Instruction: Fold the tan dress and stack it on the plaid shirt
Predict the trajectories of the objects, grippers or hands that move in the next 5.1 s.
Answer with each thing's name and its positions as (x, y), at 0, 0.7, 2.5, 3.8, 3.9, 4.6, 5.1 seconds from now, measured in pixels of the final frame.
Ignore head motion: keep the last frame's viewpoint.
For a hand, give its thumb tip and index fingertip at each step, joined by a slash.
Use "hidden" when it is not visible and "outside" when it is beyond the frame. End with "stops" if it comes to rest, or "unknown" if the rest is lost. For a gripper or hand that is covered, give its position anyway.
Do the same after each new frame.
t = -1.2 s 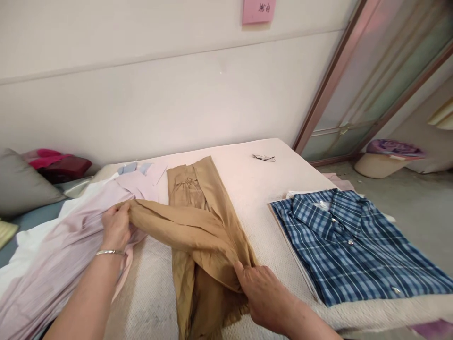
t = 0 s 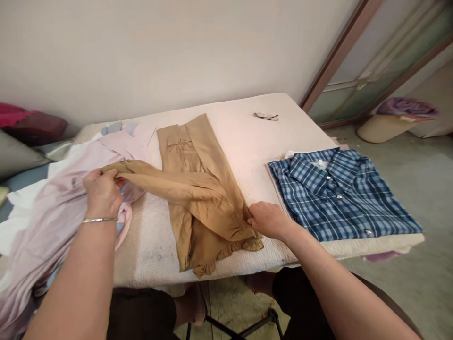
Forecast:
left hand: (121, 171)/(114, 169) (129, 173)/(124, 171) unknown
right hand: (252, 218)/(253, 217) (250, 203)/(255, 208) (242, 192)/(247, 196) (220, 221)/(219, 224) (225, 220)/(221, 222) (226, 231)/(222, 224) (223, 210)/(228, 211)

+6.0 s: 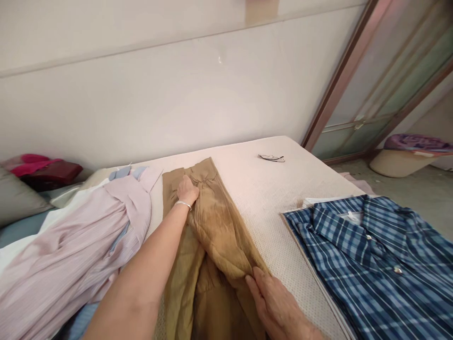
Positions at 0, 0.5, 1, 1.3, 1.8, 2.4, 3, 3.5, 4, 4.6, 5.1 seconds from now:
tan dress: (211, 246) (212, 253) (215, 257) (212, 248) (210, 249) (218, 240) (208, 228) (206, 224) (202, 222) (208, 221) (206, 220)
left hand: (193, 186)/(191, 180) (214, 181)/(211, 174) (217, 209)/(212, 196) (211, 214)/(208, 202) (212, 217)/(207, 204) (212, 219)/(206, 202) (193, 184)/(196, 184) (191, 187)/(192, 187) (192, 190)/(191, 186) (189, 189)/(189, 188) (172, 186)/(187, 185)
right hand: (249, 276)/(250, 287) (262, 333)/(260, 328) (258, 249)/(265, 258) (241, 223)/(246, 231) (216, 215)/(218, 207) (206, 197)/(208, 186) (207, 191)/(208, 182) (183, 170)/(188, 170) (166, 179)/(169, 177) (176, 174)/(182, 170) (175, 173)/(182, 169)

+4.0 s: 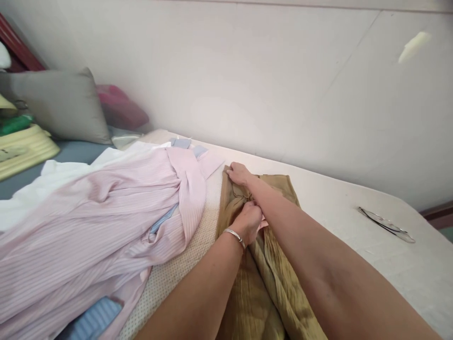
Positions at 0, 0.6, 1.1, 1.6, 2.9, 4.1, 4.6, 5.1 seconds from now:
tan dress: (260, 255) (268, 258) (267, 256) (268, 275) (276, 288) (271, 290) (268, 302) (267, 310)
left hand: (271, 208)/(275, 203) (265, 204)/(265, 202) (242, 186)/(255, 194) (238, 195)/(244, 194) (250, 204)/(245, 202) (269, 211)/(269, 195) (273, 221)/(271, 203) (273, 221)/(255, 196)
right hand: (227, 170)/(228, 170) (241, 171)/(248, 169) (245, 170)/(251, 169) (280, 232)/(294, 235) (305, 214)/(309, 216) (291, 217)/(287, 200) (277, 224)/(274, 204) (275, 223)/(274, 203)

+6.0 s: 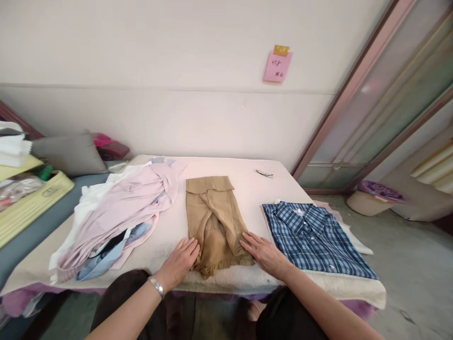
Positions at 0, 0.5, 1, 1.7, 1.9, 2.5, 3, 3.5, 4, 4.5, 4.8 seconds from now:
tan dress: (214, 225) (212, 260) (212, 221) stops
left hand: (185, 261)/(201, 248) (171, 282)/(173, 289) (193, 202)/(190, 209) (188, 208)/(188, 212) (194, 205)/(193, 200) (200, 212)/(197, 204) (205, 217)/(202, 208) (186, 208)/(185, 212) (188, 208)/(188, 212) (188, 211)/(184, 213) (188, 210)/(184, 213)
right hand: (257, 253)/(240, 243) (262, 280)/(257, 291) (234, 202)/(234, 210) (236, 205)/(237, 209) (235, 205)/(237, 206) (224, 212)/(233, 202) (218, 221)/(226, 210) (239, 210)/(241, 214) (238, 209)/(239, 211) (237, 212)/(241, 215) (234, 213)/(240, 217)

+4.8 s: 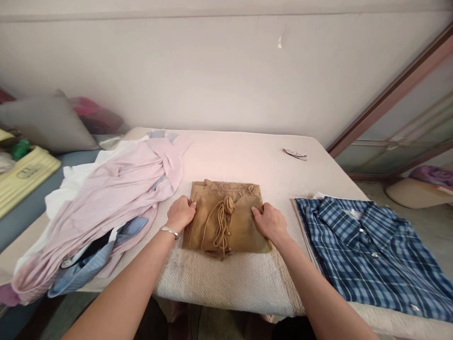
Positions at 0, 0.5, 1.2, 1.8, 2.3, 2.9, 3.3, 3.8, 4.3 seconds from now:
tan dress: (226, 217) (226, 218) (228, 227) (225, 228) (333, 244) (366, 252) (381, 256) (360, 253) (364, 251)
left hand: (194, 202)/(188, 204) (192, 225)/(186, 228) (191, 237)/(179, 239) (206, 207)/(201, 208) (307, 221)/(286, 200) (337, 224)/(330, 211) (377, 232)/(358, 210) (364, 233)/(342, 208) (397, 263)/(369, 229)
right hand: (255, 208)/(262, 213) (256, 220)/(264, 228) (265, 243)/(278, 250) (259, 212)/(260, 215) (403, 216)/(396, 216) (439, 241)/(437, 244) (432, 226)/(430, 222) (373, 214)/(381, 205) (377, 225)/(383, 212)

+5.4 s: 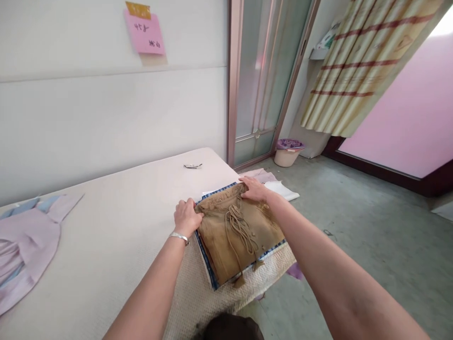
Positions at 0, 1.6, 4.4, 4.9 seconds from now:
tan dress: (237, 230) (228, 235) hidden hidden
pale pink shirt: (25, 247) (25, 247) outside hidden
left hand: (201, 213)/(195, 209) (241, 257)/(240, 234) unknown
right hand: (243, 194)/(239, 181) (240, 206)/(242, 191) unknown

